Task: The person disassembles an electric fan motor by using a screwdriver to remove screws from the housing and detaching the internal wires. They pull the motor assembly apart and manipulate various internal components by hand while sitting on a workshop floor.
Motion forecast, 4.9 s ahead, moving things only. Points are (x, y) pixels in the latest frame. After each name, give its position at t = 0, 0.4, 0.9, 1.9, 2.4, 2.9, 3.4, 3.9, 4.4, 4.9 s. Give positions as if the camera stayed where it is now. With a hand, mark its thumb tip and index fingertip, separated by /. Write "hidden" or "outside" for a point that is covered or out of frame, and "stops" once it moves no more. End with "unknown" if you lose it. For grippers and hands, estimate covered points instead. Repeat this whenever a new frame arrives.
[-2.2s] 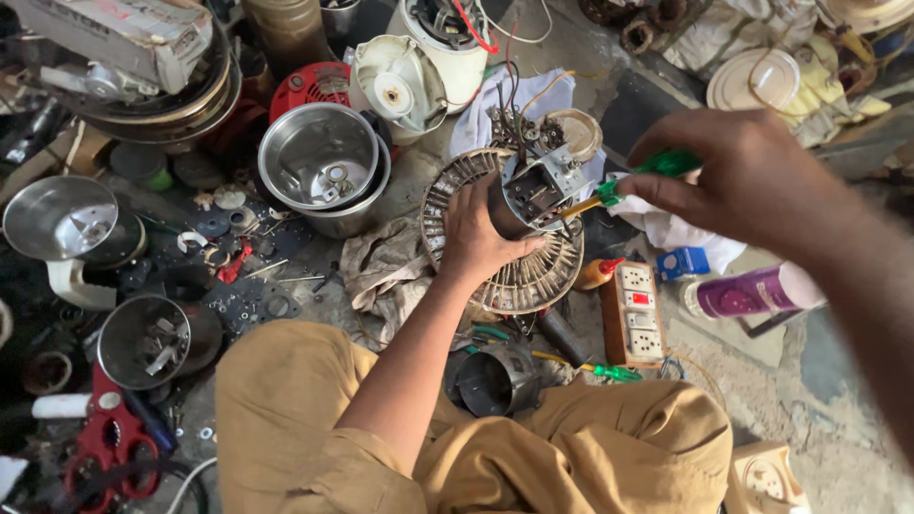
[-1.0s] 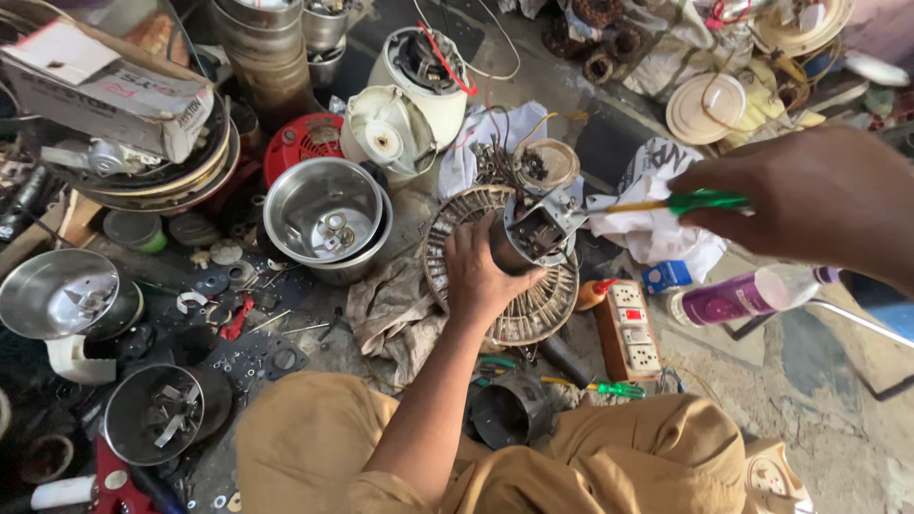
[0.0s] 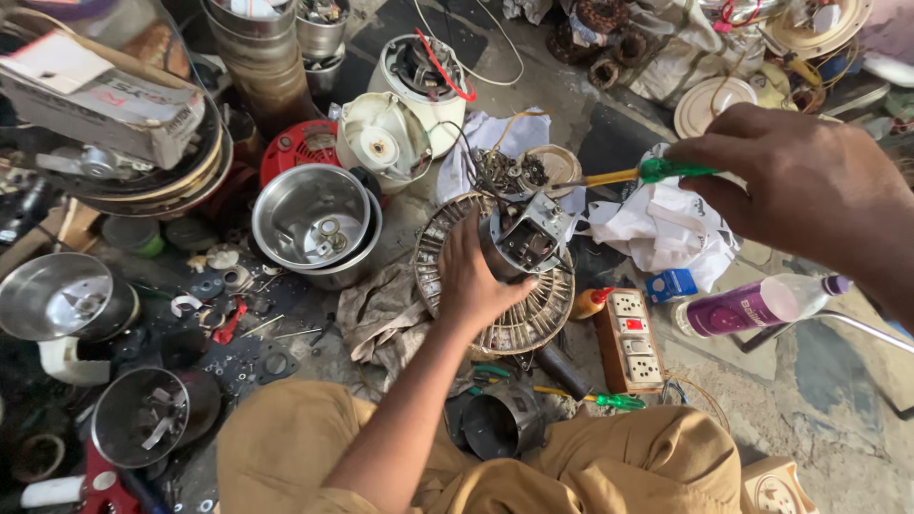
metal electric motor with wires: (526, 238) (532, 239) (540, 244) (550, 243) (549, 243) (552, 245) (554, 244) (558, 241) (544, 243) (518, 222)
green-handled screwdriver with yellow shaft: (643, 171) (596, 152) (584, 158) (578, 162) (579, 167) (580, 167) (583, 170) (589, 162) (682, 153) (533, 387)
left hand: (535, 285)/(472, 207) (540, 290)/(478, 217) (543, 297)/(495, 212) (549, 287)/(509, 212) (549, 287)/(510, 212) (553, 285)/(512, 214) (553, 286)/(512, 214) (553, 284)/(513, 211) (543, 287)/(502, 211) (546, 261)/(488, 211)
right hand: (689, 192)/(674, 160) (646, 160)/(624, 135) (641, 168)/(622, 148) (593, 165)/(598, 155) (618, 181)/(606, 161) (620, 182)/(611, 162) (622, 186)/(607, 168) (610, 172)/(626, 160) (704, 187)/(725, 171) (556, 378)/(553, 363)

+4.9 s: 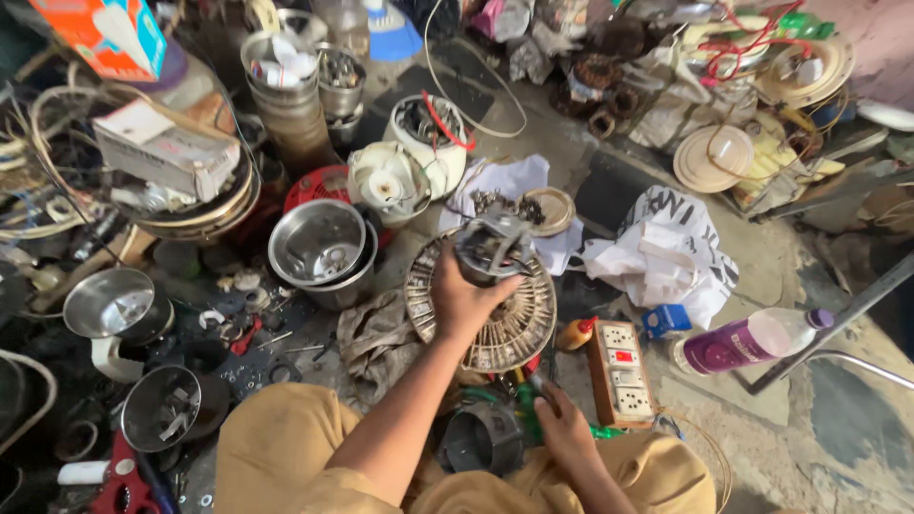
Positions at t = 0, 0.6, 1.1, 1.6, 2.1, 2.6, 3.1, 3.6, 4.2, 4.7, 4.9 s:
metal electric motor with wires: (493, 247) (514, 281) (497, 299) (496, 299) (481, 308) (492, 316) (491, 298) (484, 259) (494, 262) stops
short dark metal pipe: (543, 388) hidden hidden hidden hidden hidden hidden (535, 381) (574, 346) (601, 232) (567, 256)
left hand: (517, 280)/(469, 238) (498, 319)/(495, 269) (476, 333)/(482, 279) (468, 331)/(482, 290) (465, 342)/(466, 293) (483, 349)/(467, 287) (494, 328)/(467, 275) (509, 296)/(460, 237) (504, 302)/(470, 238) (503, 303)/(471, 242) (502, 301)/(463, 239)
right hand: (544, 397)/(544, 384) (572, 355)/(562, 348) (568, 353)/(548, 369) (566, 358)/(545, 387) (560, 346)/(521, 320) (559, 359)/(538, 314) (570, 360)/(568, 311) (541, 385)/(561, 363) (560, 351)/(576, 342) (574, 248)/(612, 208) (560, 265)/(587, 222)

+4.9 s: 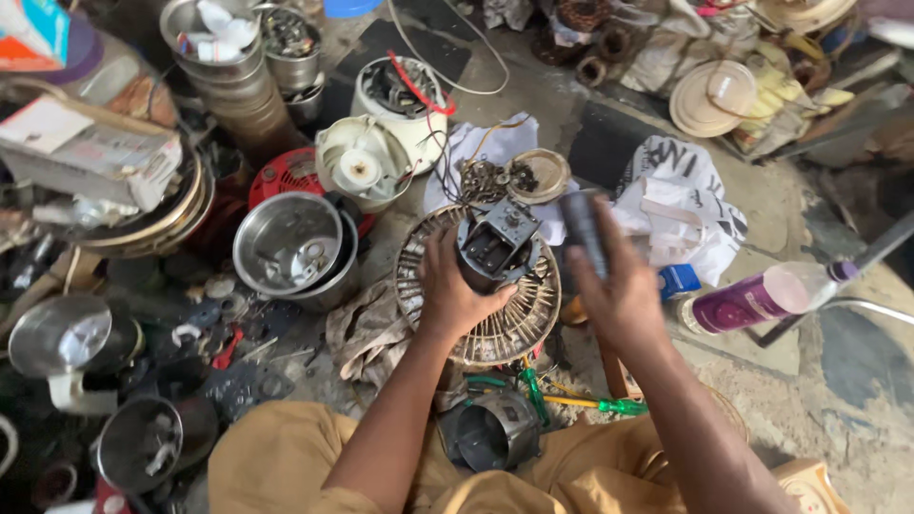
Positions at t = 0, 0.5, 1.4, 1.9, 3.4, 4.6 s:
metal electric motor with wires: (498, 246) (503, 247) (502, 247) (502, 246) (507, 246) (501, 312)
short dark metal pipe: (584, 233) (621, 271) (549, 208) (551, 202) (558, 367) hidden
left hand: (513, 287)/(464, 221) (516, 289)/(462, 216) (518, 291)/(465, 218) (515, 293)/(465, 222) (540, 287)/(477, 222) (490, 359)/(472, 279)
right hand: (579, 249)/(609, 195) (602, 297)/(650, 240) (523, 248)/(562, 168) (528, 245)/(566, 166) (554, 390)/(578, 381) (596, 371)/(562, 372)

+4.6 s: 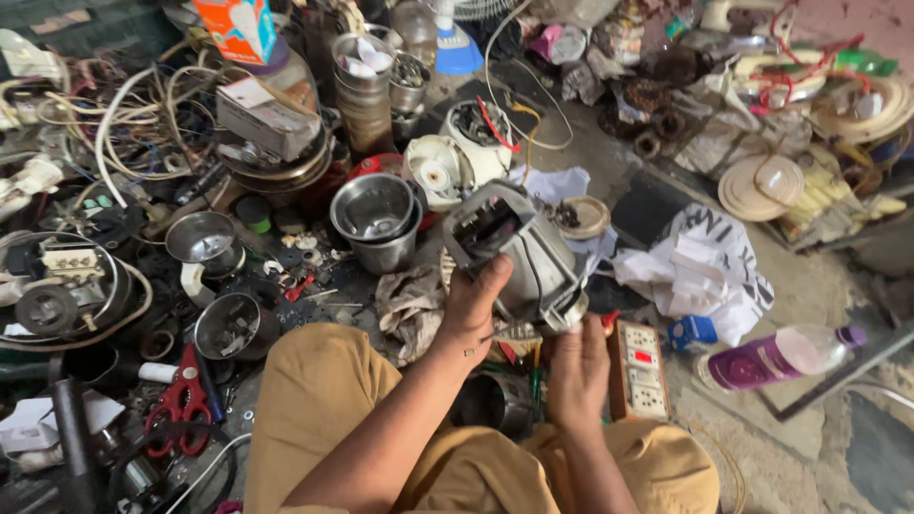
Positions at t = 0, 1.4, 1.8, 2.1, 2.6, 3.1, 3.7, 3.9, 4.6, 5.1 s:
metal electric motor with wires: (516, 257) (518, 269) (521, 271) (518, 267) (484, 282) (483, 283) (485, 283) (485, 288) (485, 285) (504, 284)
left hand: (501, 265)/(500, 229) (506, 279)/(500, 239) (511, 280)/(504, 238) (508, 278)/(504, 239) (450, 280)/(484, 265) (445, 283)/(475, 268) (437, 284)/(487, 265) (431, 285)/(497, 265) (441, 287)/(493, 269) (457, 278)/(508, 269)
right hand: (580, 324)/(556, 326) (589, 293)/(560, 264) (584, 304)/(573, 269) (584, 305)/(566, 274) (537, 296)/(553, 267) (528, 294)/(531, 274) (556, 289)/(556, 268) (532, 311)/(542, 296) (536, 311)/(545, 300) (566, 290)/(573, 318)

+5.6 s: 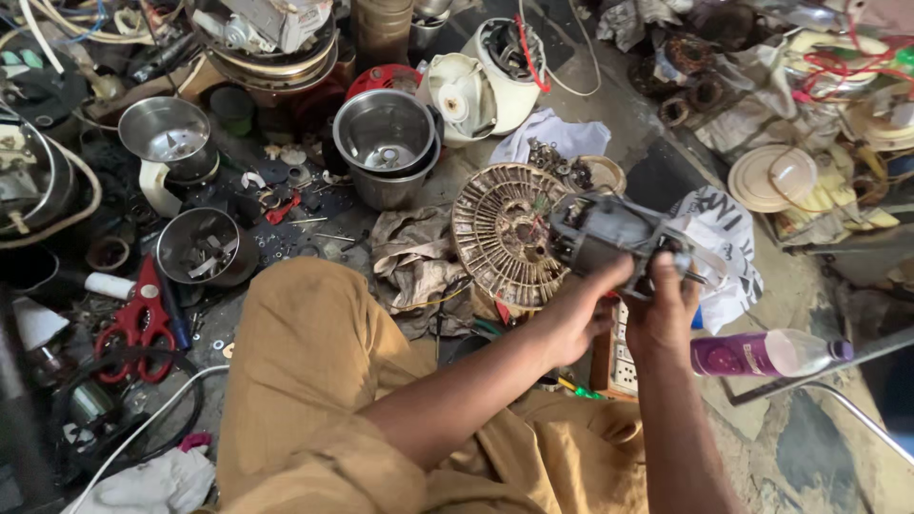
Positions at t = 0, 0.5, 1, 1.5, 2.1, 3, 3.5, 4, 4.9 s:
metal electric motor with wires: (618, 243) (592, 239) (554, 205) (570, 209) (571, 206) (572, 211) (565, 217) (564, 225) (573, 227)
short dark metal pipe: (549, 355) (549, 355) (549, 355) (548, 341) (664, 186) (668, 170) (621, 327) (621, 323) (598, 327)
left hand: (621, 268)/(623, 271) (525, 182)/(530, 194) (543, 201)/(541, 160) (570, 249)/(569, 165) (576, 248)/(558, 160) (571, 257)/(561, 167) (603, 193)/(593, 180) (599, 186)/(574, 187) (605, 197)/(591, 188)
right hand: (664, 260)/(666, 240) (623, 228)/(640, 226) (550, 202)/(594, 173) (529, 366)/(553, 353) (630, 227)/(681, 173) (651, 185)/(672, 157) (622, 328)/(621, 324) (616, 324)/(622, 311) (590, 328)/(604, 323)

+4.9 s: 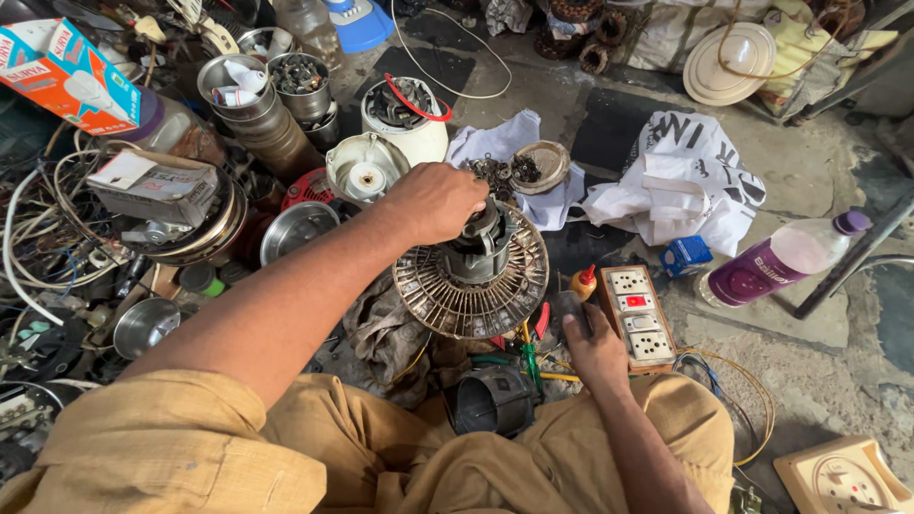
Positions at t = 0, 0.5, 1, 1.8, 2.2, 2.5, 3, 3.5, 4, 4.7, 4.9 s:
metal electric motor with wires: (478, 243) (471, 231) (447, 235) (471, 246) (477, 242) (475, 243) (482, 231) (475, 237) stops
short dark metal pipe: (571, 314) (532, 287) (376, 203) (593, 325) (544, 292) (551, 266) (538, 262) (501, 291) (540, 288) (615, 223) (540, 247)
left hand: (482, 206)/(471, 203) (421, 218)/(403, 196) (466, 258)/(433, 224) (499, 200)/(469, 201) (484, 216)/(471, 206) (482, 213)/(468, 204) (470, 210)/(457, 199) (469, 204)/(457, 191) (468, 205)/(449, 197) (466, 262)/(472, 181) (466, 261)/(469, 182)
right hand: (567, 317)/(588, 302) (524, 313)/(552, 255) (419, 222)/(430, 154) (591, 330)/(594, 321) (540, 299)/(529, 299) (543, 270)/(538, 267) (538, 273)/(531, 271) (481, 294)/(483, 293) (528, 295)/(524, 300) (594, 227)/(614, 218) (532, 260)/(562, 247)

